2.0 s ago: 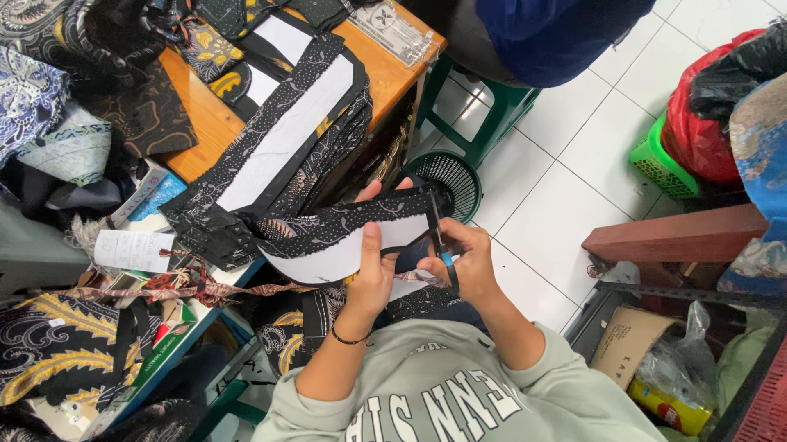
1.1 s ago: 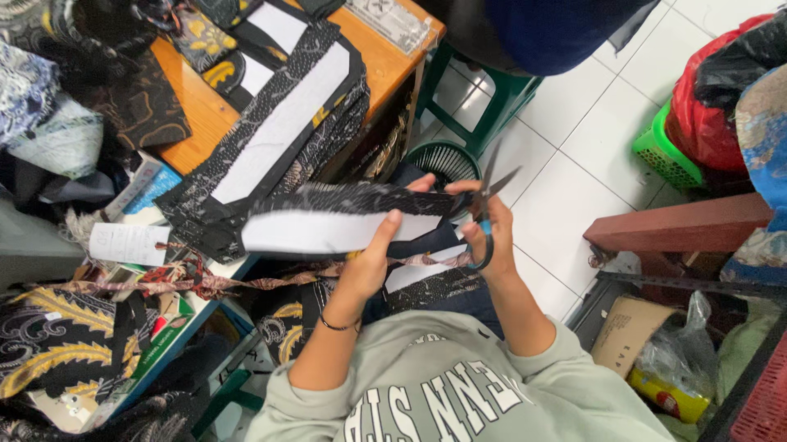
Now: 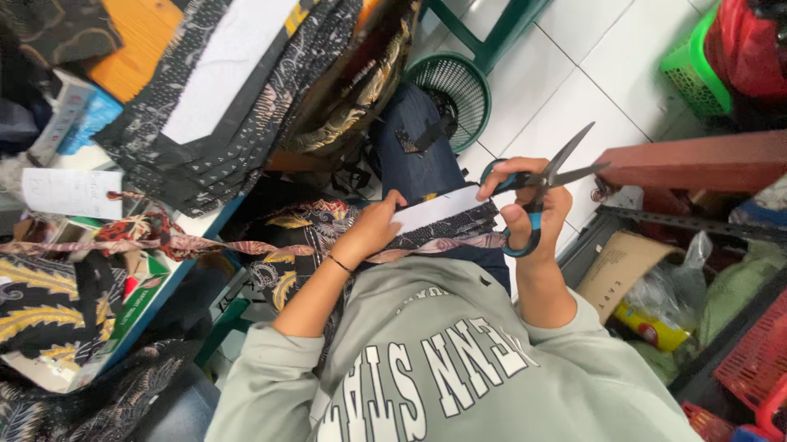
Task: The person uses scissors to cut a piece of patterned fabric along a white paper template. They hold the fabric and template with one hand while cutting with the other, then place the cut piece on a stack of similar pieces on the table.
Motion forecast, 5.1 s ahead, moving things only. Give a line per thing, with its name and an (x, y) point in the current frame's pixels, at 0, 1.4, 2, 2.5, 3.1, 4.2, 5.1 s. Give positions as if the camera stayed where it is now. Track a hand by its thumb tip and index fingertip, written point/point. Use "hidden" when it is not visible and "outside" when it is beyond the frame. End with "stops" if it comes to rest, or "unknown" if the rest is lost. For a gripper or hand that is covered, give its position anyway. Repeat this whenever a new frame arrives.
blue-handled scissors: (539, 190) (495, 184) (505, 164) (534, 156) (494, 147) (434, 200) (432, 197)
black patterned fabric piece with white template: (437, 219) (428, 237) stops
black patterned fabric piece with white template: (224, 59) (362, 46) (385, 148) (359, 141) (359, 152) (304, 156) (305, 157)
left hand: (401, 222)/(405, 199) (290, 40)/(315, 1) (341, 173)/(312, 131) (339, 177)/(245, 149) (378, 185)/(393, 149) (316, 170)/(371, 143) (320, 173)/(381, 152)
right hand: (508, 211)/(502, 169) (461, 185)/(484, 116) (459, 177)/(472, 146) (480, 168)/(505, 129) (444, 164)/(462, 121) (405, 228)/(404, 187) (400, 218)/(413, 190)

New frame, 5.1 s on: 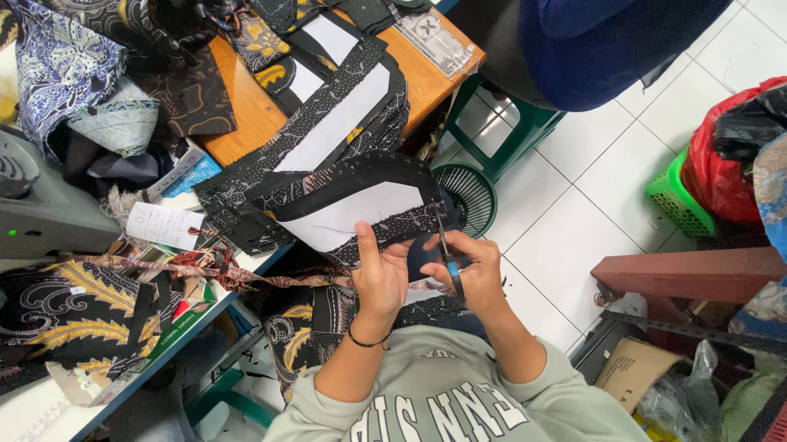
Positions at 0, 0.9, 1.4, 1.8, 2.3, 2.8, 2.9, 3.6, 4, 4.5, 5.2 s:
blue-handled scissors: (448, 255) (452, 247) (461, 242) (466, 238) (518, 230) (529, 238) (528, 243) (493, 258) stops
black patterned fabric piece with white template: (352, 211) (358, 215) (367, 217) (373, 219) (395, 198) (435, 192) (432, 189) (412, 172) stops
left hand: (356, 228)/(407, 216) (375, 227)/(423, 222) (387, 231)/(430, 224) (395, 233)/(429, 225) (423, 231)/(430, 231) (461, 230)/(468, 224) (451, 224)/(461, 219) (428, 203)/(439, 183) (433, 207)/(452, 219) stops
right hand: (420, 271)/(432, 249) (424, 263)/(436, 240) (431, 252)/(446, 233) (437, 243)/(450, 228) (484, 229)/(494, 206) (493, 233)/(511, 212) (493, 238)/(512, 213) (466, 275)/(471, 249) (468, 268)/(473, 249) stops

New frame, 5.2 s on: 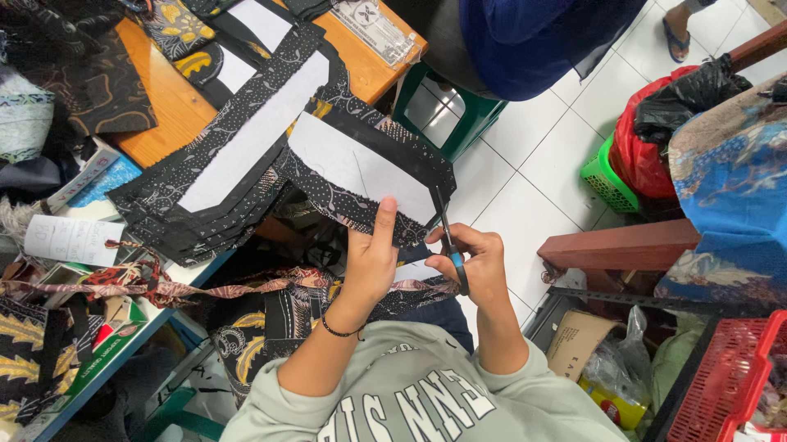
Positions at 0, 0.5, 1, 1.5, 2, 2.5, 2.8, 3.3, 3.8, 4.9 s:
blue-handled scissors: (451, 246) (449, 244) (451, 242) (452, 239) (457, 234) (514, 228) (491, 237) (464, 266) stops
black patterned fabric piece with white template: (362, 168) (361, 171) (366, 173) (369, 176) (375, 177) (450, 189) (425, 176) (403, 176) (397, 169) (395, 164)
left hand: (388, 203)/(402, 208) (390, 211)/(405, 217) (397, 220)/(409, 214) (407, 220)/(417, 230) (412, 220)/(423, 221) (437, 211)/(443, 188) (423, 208)/(430, 183) (400, 207)/(407, 184) stops
right hand: (424, 263)/(433, 242) (421, 262)/(433, 239) (422, 257)/(440, 241) (424, 252)/(440, 235) (430, 240)/(442, 228) (468, 229)/(491, 208) (463, 250)/(476, 215) (442, 289)/(448, 262) (439, 285)/(449, 264) (438, 282)/(450, 266)

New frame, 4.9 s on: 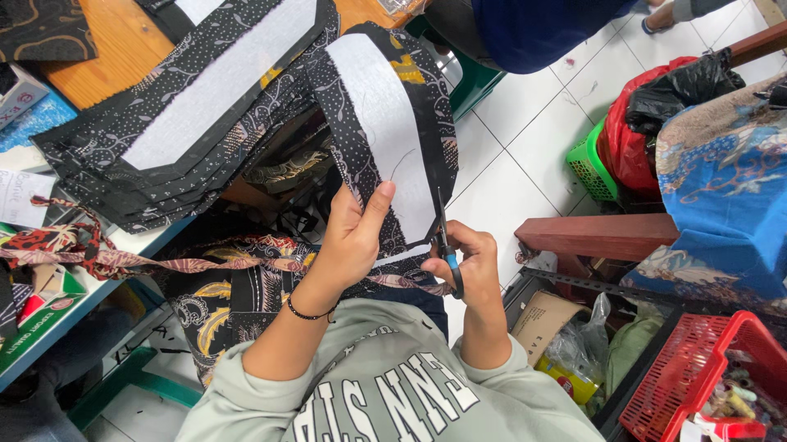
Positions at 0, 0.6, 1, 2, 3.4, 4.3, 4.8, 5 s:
blue-handled scissors: (446, 248) (446, 240) (444, 236) (445, 237) (431, 234) stops
black patterned fabric piece with white template: (389, 133) (389, 136) (392, 135) (389, 137) (373, 131) (369, 140) stops
left hand: (387, 186)/(399, 160) (388, 191)/(401, 171) (391, 191)/(404, 174) (389, 178)/(399, 158) (370, 175)/(380, 155) (371, 185)/(378, 163) (374, 188)/(381, 169) (376, 191)/(383, 171)
right hand: (422, 266)/(434, 248) (420, 258)/(434, 240) (417, 252)/(433, 234) (415, 253)/(429, 226) (404, 248)/(426, 227) (400, 248)/(423, 222) stops

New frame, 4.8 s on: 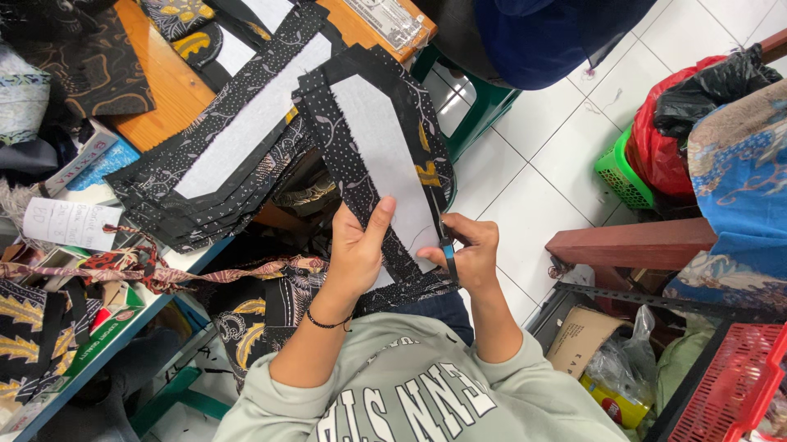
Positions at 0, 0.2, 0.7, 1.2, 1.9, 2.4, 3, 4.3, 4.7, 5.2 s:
blue-handled scissors: (444, 241) (443, 239) (441, 240) (436, 234) (431, 233) (430, 229) (430, 227) (434, 219) (436, 217) (440, 232)
black patterned fabric piece with white template: (384, 160) (386, 162) (386, 170) (385, 179) (386, 188) (389, 197) (393, 207) (402, 213) (405, 214) (385, 213)
left hand: (388, 201)/(394, 184) (390, 204)/(396, 186) (384, 192)/(391, 178) (385, 196)/(393, 187) (380, 194)/(389, 191) (384, 203)/(394, 198) (379, 192)/(394, 190) (393, 207)/(403, 218) (398, 210)/(406, 220) (378, 195)/(392, 187)
right hand: (417, 254)/(434, 230) (417, 253)/(436, 229) (414, 253)/(427, 223) (409, 248)/(422, 219) (405, 249)/(416, 218) (403, 246)/(414, 215) (402, 244)/(415, 217) (406, 234)/(419, 214) (409, 231)/(423, 214) (423, 259)/(425, 231)

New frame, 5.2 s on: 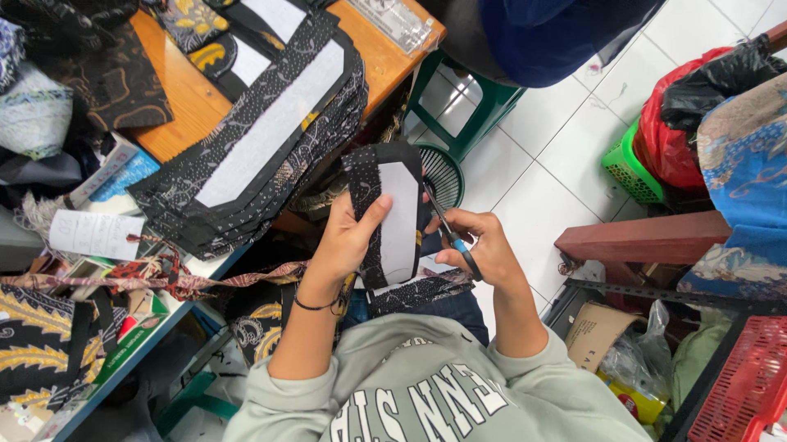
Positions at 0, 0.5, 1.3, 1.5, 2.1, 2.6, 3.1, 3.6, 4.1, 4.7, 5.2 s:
blue-handled scissors: (450, 233) (450, 231) (449, 233) (447, 233) (446, 232) (483, 208) (552, 191) (461, 227) (432, 243) stops
black patterned fabric piece with white template: (395, 216) (400, 222) (402, 224) (403, 225) (405, 227) (416, 232) (402, 210) (349, 214) (328, 218) (328, 222) (330, 225)
left hand: (388, 199)/(401, 190) (397, 213)/(406, 212) (398, 216)/(405, 208) (395, 207)/(404, 210) (401, 212)/(406, 220) (423, 220)/(421, 212) (332, 193)/(355, 147) (368, 193)/(382, 154) (351, 196)/(359, 154) (356, 199)/(364, 159) (357, 202)/(367, 163)
right hand: (433, 261)/(435, 232) (432, 257)/(435, 229) (426, 253)/(437, 232) (424, 256)/(434, 232) (424, 253)/(435, 227) (449, 230)/(456, 195) (519, 198)/(533, 174) (437, 249)/(441, 210) (410, 265)/(410, 235) (410, 258)/(415, 235) (406, 257)/(416, 236)

